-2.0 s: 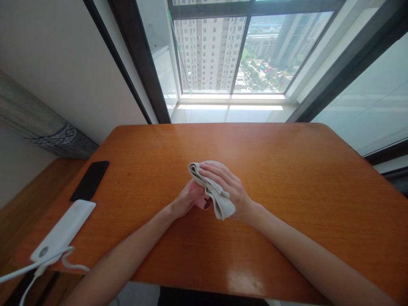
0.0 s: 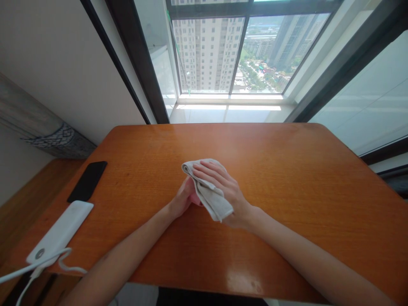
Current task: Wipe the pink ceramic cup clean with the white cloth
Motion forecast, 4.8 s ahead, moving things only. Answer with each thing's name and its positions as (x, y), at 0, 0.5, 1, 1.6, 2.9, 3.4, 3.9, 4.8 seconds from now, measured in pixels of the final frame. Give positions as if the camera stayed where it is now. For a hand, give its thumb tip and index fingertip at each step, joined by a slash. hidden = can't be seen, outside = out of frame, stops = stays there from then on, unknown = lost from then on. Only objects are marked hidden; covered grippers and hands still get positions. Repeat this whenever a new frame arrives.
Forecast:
pink ceramic cup: (196, 197) (198, 192) (200, 187) (199, 183) (195, 196) (198, 191) (200, 185) (195, 179)
white cloth: (208, 190) (205, 194) (212, 183) (218, 174) (208, 190) (201, 201) (218, 174) (217, 177)
left hand: (198, 179)/(205, 169) (205, 181)/(204, 169) (198, 181)/(204, 173) (191, 175)/(202, 174) (194, 177)/(204, 172) (199, 180)/(201, 173) (195, 179)/(203, 174) (180, 170)/(196, 172)
right hand: (206, 205)/(194, 173) (199, 211)/(187, 179) unknown

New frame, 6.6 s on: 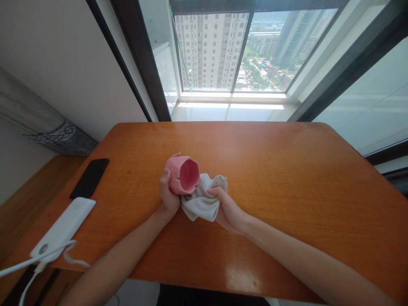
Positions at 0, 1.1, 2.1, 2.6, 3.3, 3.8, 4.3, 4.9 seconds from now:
pink ceramic cup: (183, 175) (184, 170) (186, 175) (190, 174) (195, 172) (198, 171) (200, 170) (208, 179)
white cloth: (204, 197) (202, 198) (224, 166) (203, 188) (218, 174) (204, 198) (222, 176) (237, 158)
left hand: (165, 169)/(180, 159) (173, 161)/(180, 155) (177, 165)/(184, 157) (199, 183)/(201, 168) (199, 183)/(196, 158) unknown
right hand: (208, 187)/(198, 185) (208, 192)/(201, 190) (236, 161)/(228, 152) (213, 199)/(202, 191) (217, 184)/(209, 178) (216, 206)/(206, 195) unknown

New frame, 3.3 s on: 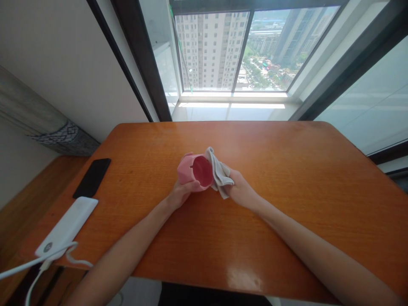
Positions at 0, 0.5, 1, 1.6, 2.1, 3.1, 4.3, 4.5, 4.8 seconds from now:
pink ceramic cup: (196, 172) (199, 171) (201, 170) (209, 178) (204, 169) (196, 158) stops
white cloth: (219, 173) (205, 197) (222, 176) (238, 157) (239, 157) (218, 208) stops
right hand: (218, 183)/(210, 178) (217, 205)/(207, 194) unknown

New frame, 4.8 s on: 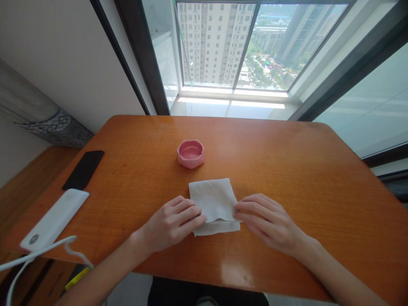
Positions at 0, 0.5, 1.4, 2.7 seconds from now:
white cloth: (214, 206) (213, 209) (210, 202) (205, 195)
left hand: (198, 220)/(204, 220) (199, 237)/(204, 236) (207, 205)/(211, 179) (185, 150)/(188, 140)
right hand: (247, 218)/(236, 218) (248, 231)/(232, 230) (210, 200)/(208, 176) (229, 163)/(226, 149)

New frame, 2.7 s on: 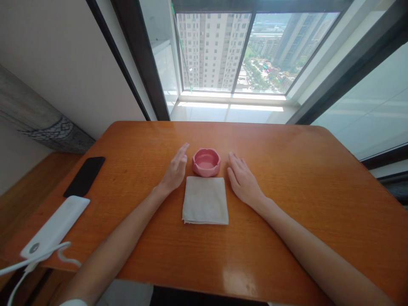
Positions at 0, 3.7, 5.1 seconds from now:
pink ceramic cup: (207, 162) (207, 162) (288, 164)
left hand: (185, 156)/(188, 146) (181, 162)/(181, 152) (181, 162)/(180, 152)

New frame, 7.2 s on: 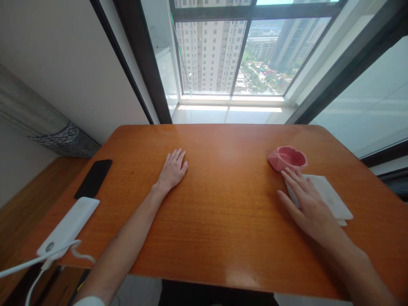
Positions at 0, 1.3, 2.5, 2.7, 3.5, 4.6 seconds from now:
right hand: (281, 194)/(280, 171) (232, 159)/(233, 149) (234, 160)/(232, 151) (249, 151)/(247, 147) (277, 163)/(278, 162) (272, 152)/(274, 157)

